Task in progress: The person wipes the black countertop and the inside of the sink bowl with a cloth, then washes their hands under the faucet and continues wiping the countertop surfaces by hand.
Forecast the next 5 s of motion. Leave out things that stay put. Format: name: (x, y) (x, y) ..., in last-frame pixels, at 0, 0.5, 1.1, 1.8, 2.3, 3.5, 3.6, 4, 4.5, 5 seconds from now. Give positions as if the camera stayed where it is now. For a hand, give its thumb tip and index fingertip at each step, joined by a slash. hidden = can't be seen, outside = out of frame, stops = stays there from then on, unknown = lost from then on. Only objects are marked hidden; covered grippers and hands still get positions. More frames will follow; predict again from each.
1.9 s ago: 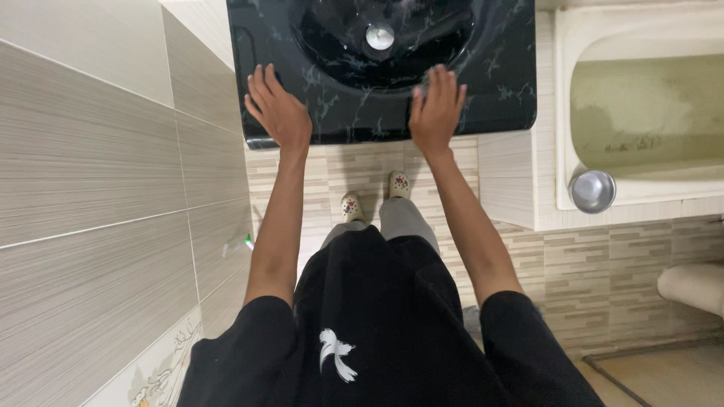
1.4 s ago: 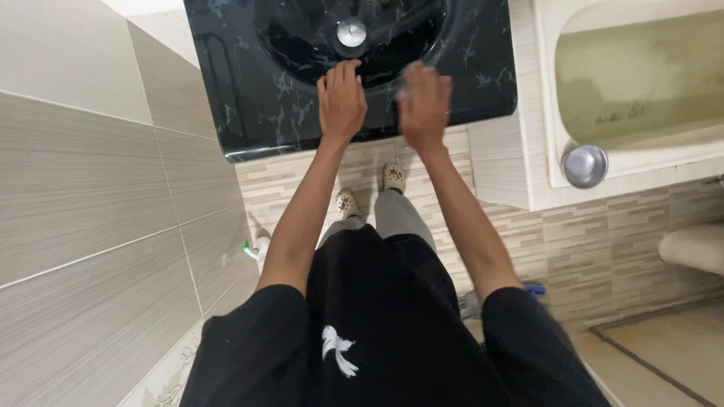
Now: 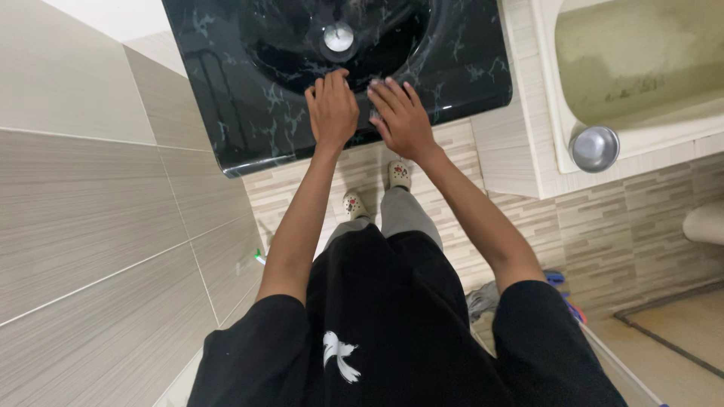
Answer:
steel wool scrubber: (379, 93) (432, 68) (437, 51) (400, 91) (428, 77) (406, 81) (440, 53) (413, 72) (443, 60) (439, 63)
right hand: (372, 120)/(371, 93) (418, 77)/(433, 53) (422, 65)/(439, 39) (389, 116)/(392, 88) (413, 98)/(423, 75) (396, 105)/(398, 75) (424, 64)/(438, 38) (402, 98)/(405, 68) (428, 75)/(438, 49) (426, 76)/(431, 51)

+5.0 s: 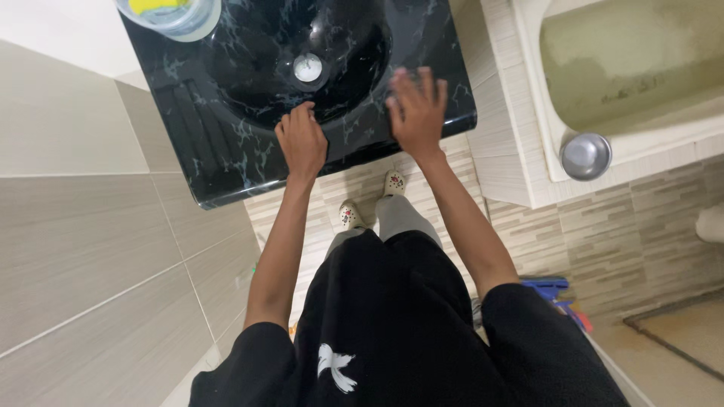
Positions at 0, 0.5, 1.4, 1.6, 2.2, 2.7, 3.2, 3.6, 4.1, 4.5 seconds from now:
steel wool scrubber: (400, 86) (361, 128) (389, 105) (362, 118) (375, 96) (456, 85) (463, 101) (431, 94) (419, 97) (458, 109)
left hand: (313, 116)/(313, 103) (333, 100)/(324, 87) (352, 117)/(332, 83) (321, 83)/(298, 67) (362, 73)/(337, 54) (386, 90)/(370, 58) (385, 89)/(367, 59) stops
right hand: (390, 99)/(392, 76) (359, 149)/(350, 126) (377, 121)/(379, 93) (356, 147)/(349, 120) (366, 124)/(366, 89) (440, 93)/(458, 71) (454, 98)/(472, 78) (412, 112)/(422, 85) (403, 122)/(408, 93) (452, 118)/(461, 96)

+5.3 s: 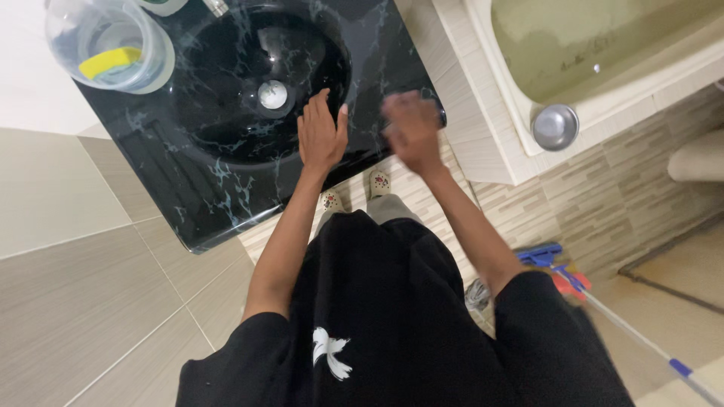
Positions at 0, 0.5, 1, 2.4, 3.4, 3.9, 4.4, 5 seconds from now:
steel wool scrubber: (396, 109) (375, 104) (355, 99) (370, 87) (381, 56) (349, 50) (352, 64) (358, 71)
right hand: (390, 130)/(387, 104) (368, 126)/(368, 99) (352, 127)/(345, 95) (362, 111)/(364, 84) (370, 66)/(378, 37) (348, 78)/(338, 45) (351, 95)/(344, 61) (356, 104)/(345, 67)

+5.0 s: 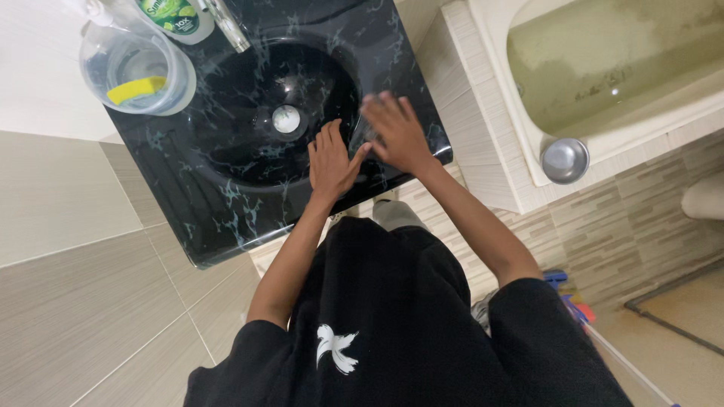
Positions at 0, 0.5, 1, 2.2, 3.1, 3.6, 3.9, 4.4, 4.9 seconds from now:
steel wool scrubber: (377, 111) (398, 82) (391, 71) (388, 58) (386, 23) (366, 14) (379, 9) (365, 21) (360, 17)
left hand: (371, 145)/(338, 121) (371, 143)/(337, 122) (369, 141)/(335, 121) (366, 134)/(328, 118) (363, 131)/(327, 118) (360, 125)/(325, 111) (364, 116)/(329, 102) (369, 108)/(338, 93) (357, 75)/(335, 54)
right hand: (373, 141)/(364, 108) (383, 99)/(394, 66) (384, 86)/(383, 55) (384, 74)/(378, 42) (376, 40)/(380, 6) (359, 30)/outside (369, 24)/outside (368, 45)/(357, 11) (366, 41)/(352, 8)

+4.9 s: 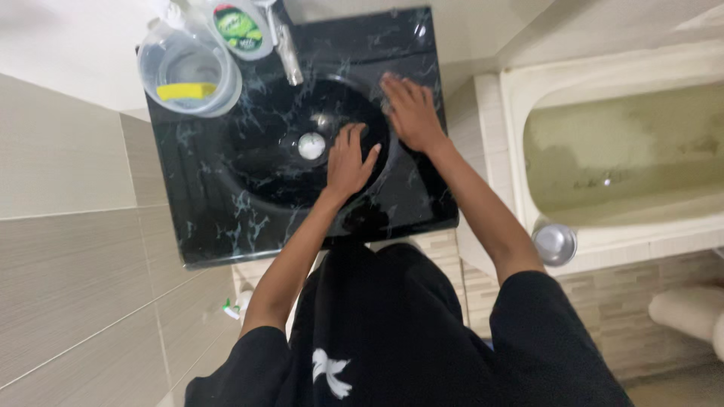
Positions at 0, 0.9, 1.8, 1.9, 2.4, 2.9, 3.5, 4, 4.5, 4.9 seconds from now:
steel wool scrubber: (393, 95) (391, 90) (390, 77) (421, 53) (422, 38) (377, 87) (363, 52) (330, 65) (330, 61) (322, 91)
left hand: (378, 144)/(363, 121) (352, 125)/(354, 79) (354, 126)/(345, 82) (356, 126)/(345, 84) (358, 126)/(348, 84) (358, 126)/(347, 80) (354, 132)/(327, 90) (314, 138)/(287, 105) stops
right hand: (393, 115)/(388, 86) (390, 110)/(383, 87) (390, 98)/(382, 74) (411, 63)/(420, 36) (414, 50)/(420, 21) (378, 105)/(367, 76) (376, 67)/(361, 51) (343, 73)/(326, 60) (332, 77)/(316, 55) (333, 108)/(315, 97)

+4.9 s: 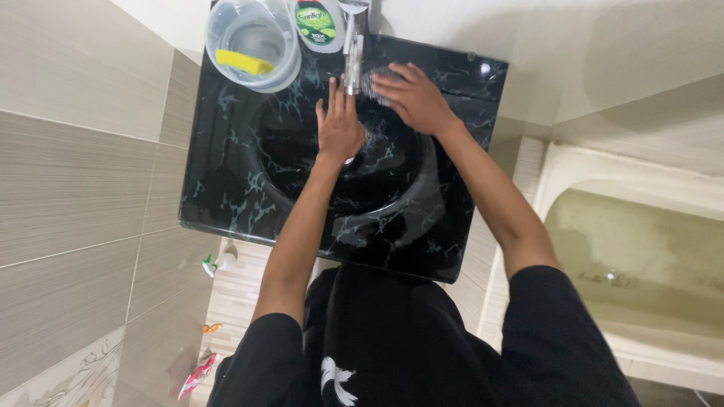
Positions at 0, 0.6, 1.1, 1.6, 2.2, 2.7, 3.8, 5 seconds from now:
steel wool scrubber: (384, 85) (399, 74) (395, 62) (376, 74) (408, 56) (404, 50) (413, 66) (478, 62)
left hand: (356, 126)/(347, 82) (357, 125)/(348, 82) (363, 126)/(345, 84) (363, 124)/(346, 83) (363, 125)/(344, 87) (362, 122)/(345, 87) (366, 121)/(343, 83) (387, 123)/(385, 73)
right hand: (387, 104)/(375, 88) (405, 95)/(391, 78) (392, 79)/(385, 52) (376, 96)/(368, 70) (403, 71)/(404, 46) (402, 64)/(400, 40) (409, 88)/(408, 59) (468, 76)/(479, 52)

